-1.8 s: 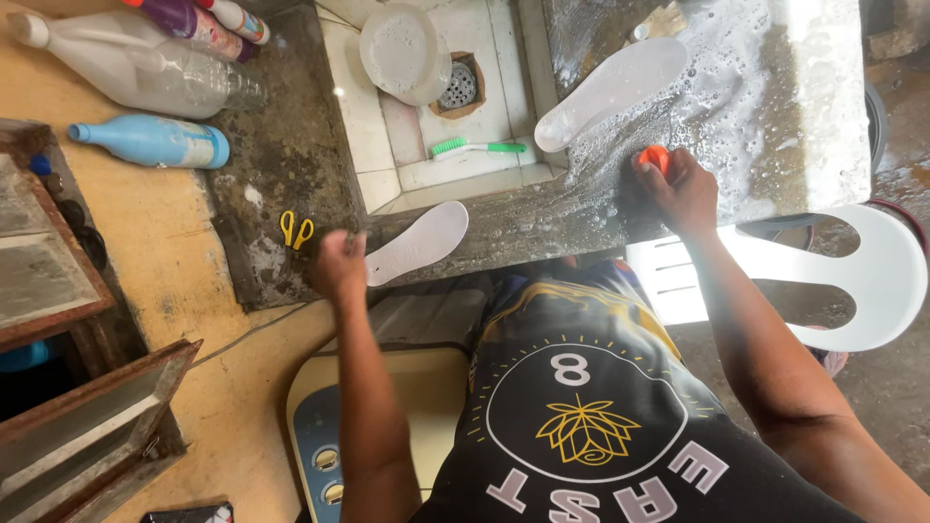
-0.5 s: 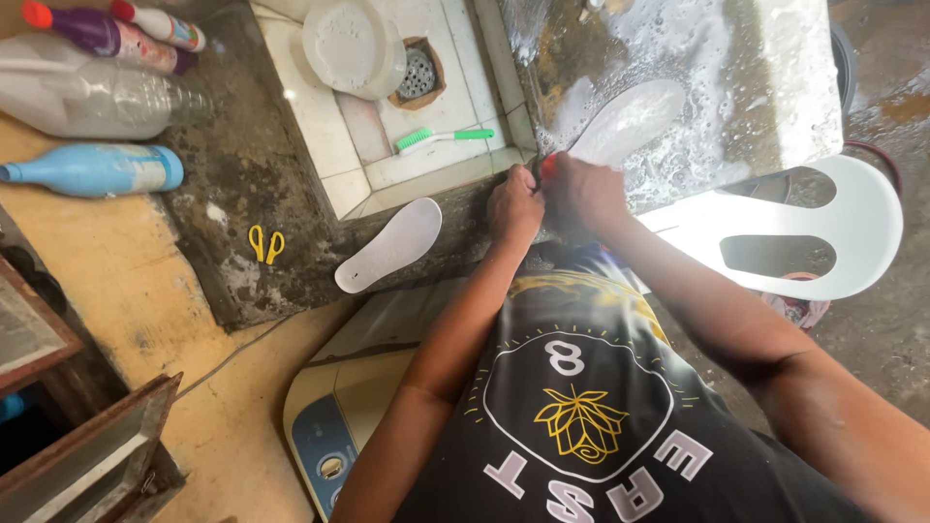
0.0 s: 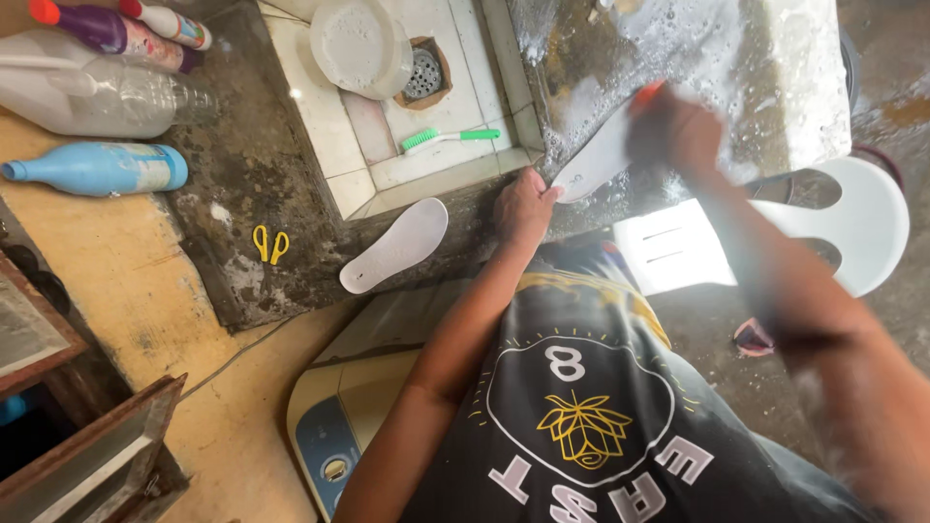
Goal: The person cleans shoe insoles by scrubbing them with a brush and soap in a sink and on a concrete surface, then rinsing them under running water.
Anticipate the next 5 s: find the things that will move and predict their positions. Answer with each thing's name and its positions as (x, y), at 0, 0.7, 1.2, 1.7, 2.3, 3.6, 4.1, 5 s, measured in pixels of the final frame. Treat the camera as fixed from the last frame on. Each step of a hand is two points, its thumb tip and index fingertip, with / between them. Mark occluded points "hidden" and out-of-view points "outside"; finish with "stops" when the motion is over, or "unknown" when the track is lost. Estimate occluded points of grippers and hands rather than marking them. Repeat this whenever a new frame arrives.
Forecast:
white insole with black logo: (604, 151) (629, 132) (641, 131) (618, 154) (645, 132) (663, 87) (661, 127) (626, 164)
orange scrub brush: (648, 97) (623, 124) (594, 172) (618, 112) (693, 52) (788, 170) (625, 154) (650, 105)
left hand: (560, 192)/(540, 193) (576, 194)/(571, 181) (579, 192)/(573, 187) (585, 199)/(576, 195) (588, 197)/(578, 195) (593, 108)/(594, 115) (596, 192)/(583, 190) (590, 219)/(595, 203)
right hand: (620, 146)/(633, 131) (625, 144)/(645, 136) (603, 178)/(621, 171) (617, 130)/(628, 127) (666, 78)/(693, 75) (787, 164)/(777, 178) (626, 171)/(637, 156) (640, 135)/(647, 128)

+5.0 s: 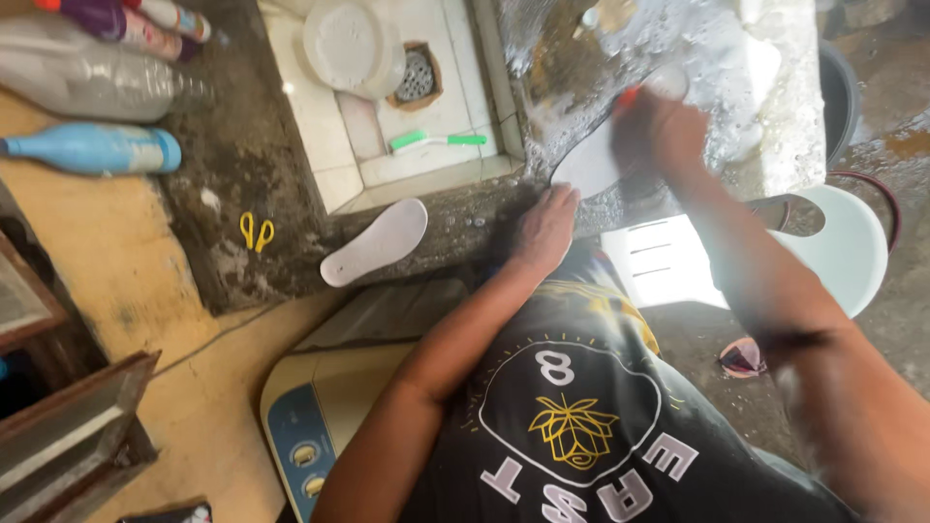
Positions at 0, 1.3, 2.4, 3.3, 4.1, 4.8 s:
white insole with black logo: (600, 154) (611, 146) (613, 148) (635, 92) (612, 144) (610, 142)
orange scrub brush: (628, 100) (675, 45) (635, 87) (601, 124) (592, 107) (642, 39)
left hand: (569, 210)/(574, 194) (572, 224)/(572, 198) (579, 205)/(589, 173) (574, 209)/(587, 174) (576, 203)/(584, 169) (573, 212)/(579, 181)
right hand: (618, 129)/(625, 123) (653, 70)/(693, 82) (640, 95)/(651, 86) (613, 116)/(623, 118) (596, 118)/(612, 105) (627, 61)/(651, 65)

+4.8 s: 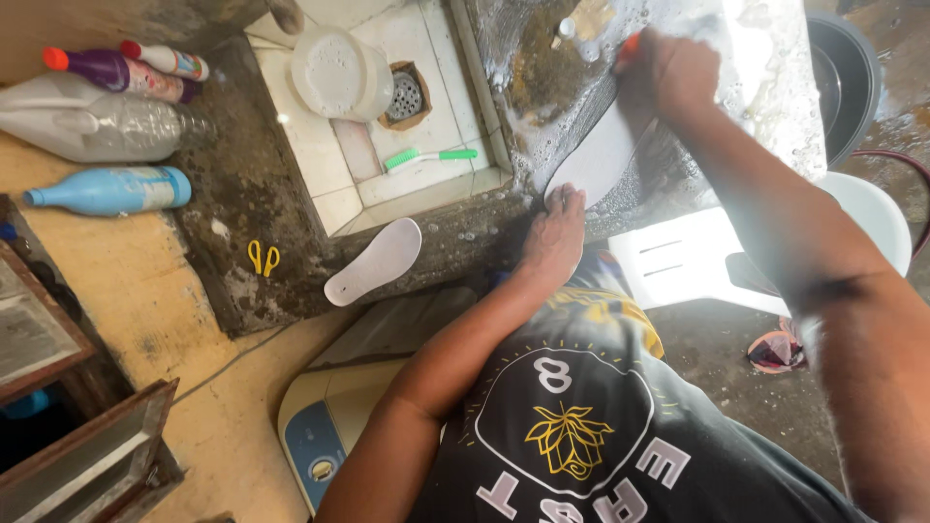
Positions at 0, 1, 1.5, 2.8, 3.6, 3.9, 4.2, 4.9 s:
white insole with black logo: (603, 153) (608, 137) (608, 133) (630, 184) (594, 185) (599, 170) (627, 144) (611, 164)
orange scrub brush: (631, 46) (643, 37) (635, 83) (669, 161) (621, 128) (609, 107) (559, 174) (637, 114)
left hand: (571, 222)/(576, 191) (572, 220)/(579, 182) (572, 217)/(583, 177) (565, 211)/(541, 213) (562, 217)/(546, 223) (570, 213)/(551, 219) stops
right hand: (617, 69)/(642, 71) (633, 60)/(655, 63) (641, 99)/(651, 97) (655, 174)/(671, 177) (615, 142)/(633, 141) (608, 132)/(624, 128) (571, 173)/(586, 162) (643, 131)/(634, 125)

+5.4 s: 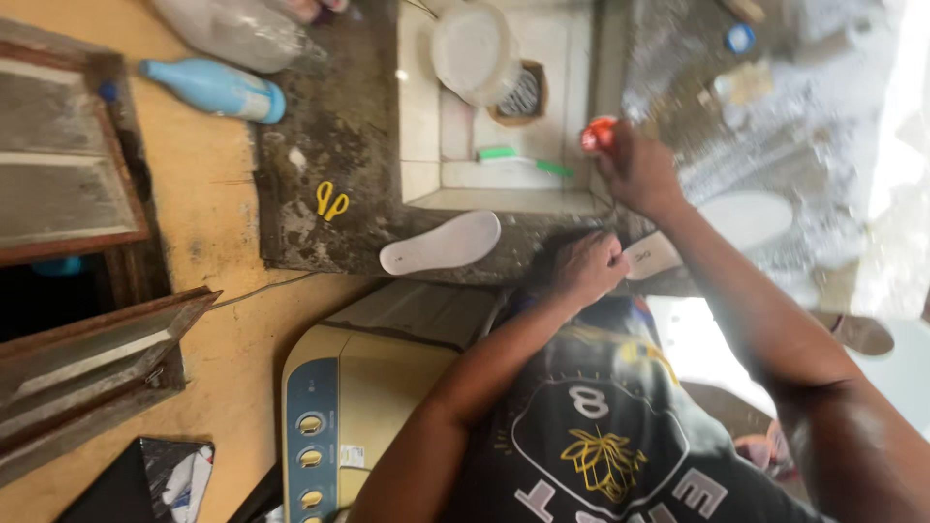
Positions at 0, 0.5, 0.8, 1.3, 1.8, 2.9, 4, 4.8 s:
white insole with black logo: (715, 230) (612, 253) (618, 244) (654, 227) (723, 193) (768, 179) (696, 184) (683, 219)
orange scrub brush: (597, 135) (545, 90) (515, 65) (715, 175) (790, 174) (688, 169) (824, 263) (806, 190)
left hand: (624, 257)/(612, 257) (557, 248)/(549, 248) (570, 249)/(562, 247) (581, 232)/(573, 232) (586, 232)/(575, 232) (659, 206)/(636, 206) (683, 194)/(675, 209) (630, 217)/(601, 207)
right hand: (596, 153)/(614, 133) (485, 77)/(487, 70) (491, 72)/(511, 67) (689, 180)/(711, 187) (761, 179)/(781, 194) (719, 179)/(738, 171) (854, 256)/(846, 267) (760, 218)/(788, 205)

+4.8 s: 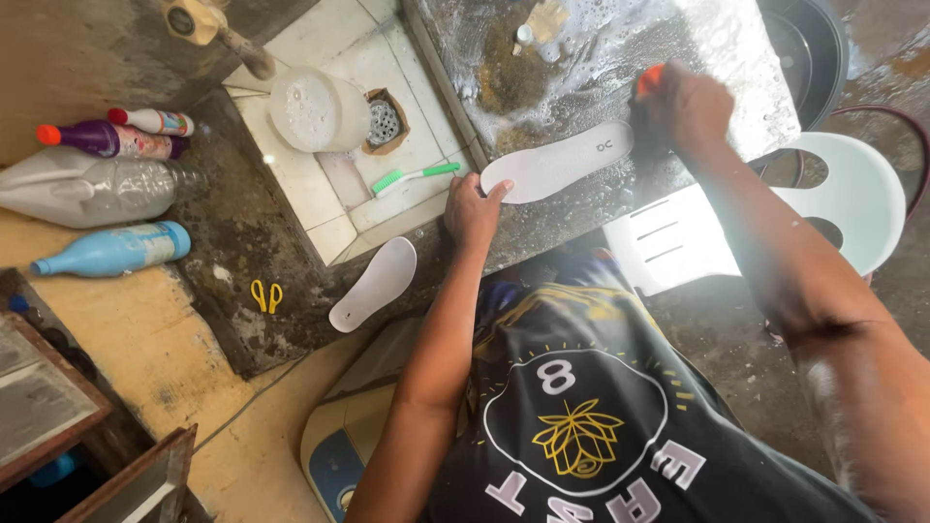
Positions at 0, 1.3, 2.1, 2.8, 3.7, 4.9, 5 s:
white insole with black logo: (555, 163) (338, 302) (302, 297) (312, 297) (334, 300) (334, 181) (356, 179)
white insole: (375, 285) (383, 296) (321, 309) (310, 314) (300, 311) (317, 174) (345, 169)
orange scrub brush: (651, 80) (692, 74) stops
green and white handled brush: (416, 176) (416, 176) (416, 176) (416, 176) (416, 176) (543, 130) (543, 151)
translucent plastic tub: (318, 112) (318, 112) (264, 161) (248, 219) (189, 278) (206, 294) (206, 294)
left hand: (511, 184)/(484, 187) (325, 342)/(320, 350) (288, 340)/(284, 345) (295, 336)/(293, 341) (323, 332)/(321, 327) (351, 232)/(347, 223) (358, 224)/(355, 220)
right hand: (618, 128)/(635, 105) (418, 215)/(394, 175) (279, 189)/(284, 175) (239, 251)/(244, 242) (179, 309)/(173, 280) (553, 167)/(570, 143) (586, 147)/(618, 113)

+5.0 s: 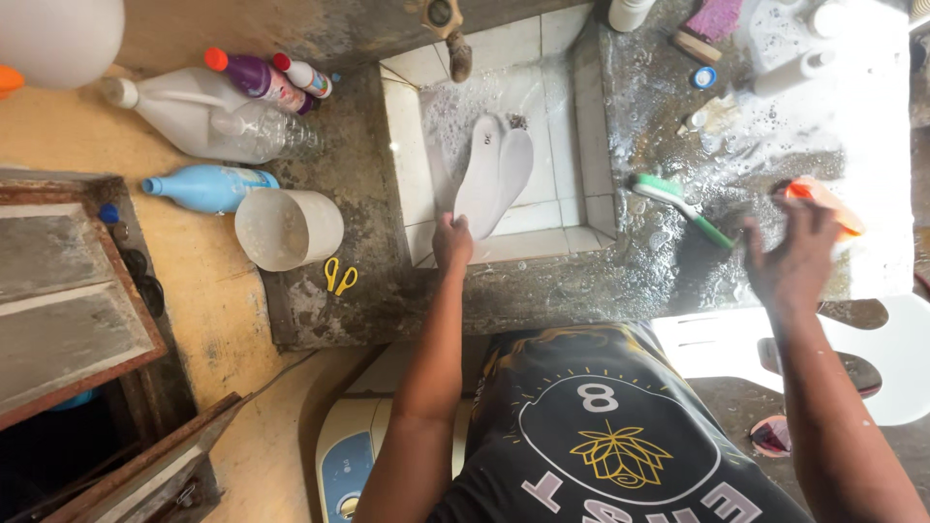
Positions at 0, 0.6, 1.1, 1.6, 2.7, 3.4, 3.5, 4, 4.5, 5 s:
white insole with black logo: (478, 177) (442, 143) (459, 145) (449, 147) (474, 177) (465, 176) (465, 176) (452, 162) (447, 166) (441, 189)
orange scrub brush: (824, 205) (809, 198) (788, 209) (627, 243) (602, 229) (543, 226) (539, 218) (461, 197) (451, 219) (468, 129)
left hand: (463, 218)/(457, 214) (478, 216)/(462, 219) (490, 210)/(474, 215) (487, 202)/(470, 212) (456, 204)/(426, 206) unknown
right hand: (746, 229)/(785, 212) (820, 237)/(849, 223) (789, 219)/(794, 217) (626, 247)/(631, 245) (595, 235)/(605, 230) (533, 233)/(543, 226) (526, 228)/(541, 219) (449, 209)/(460, 190) (438, 169)/(439, 147) (461, 164)/(459, 135)

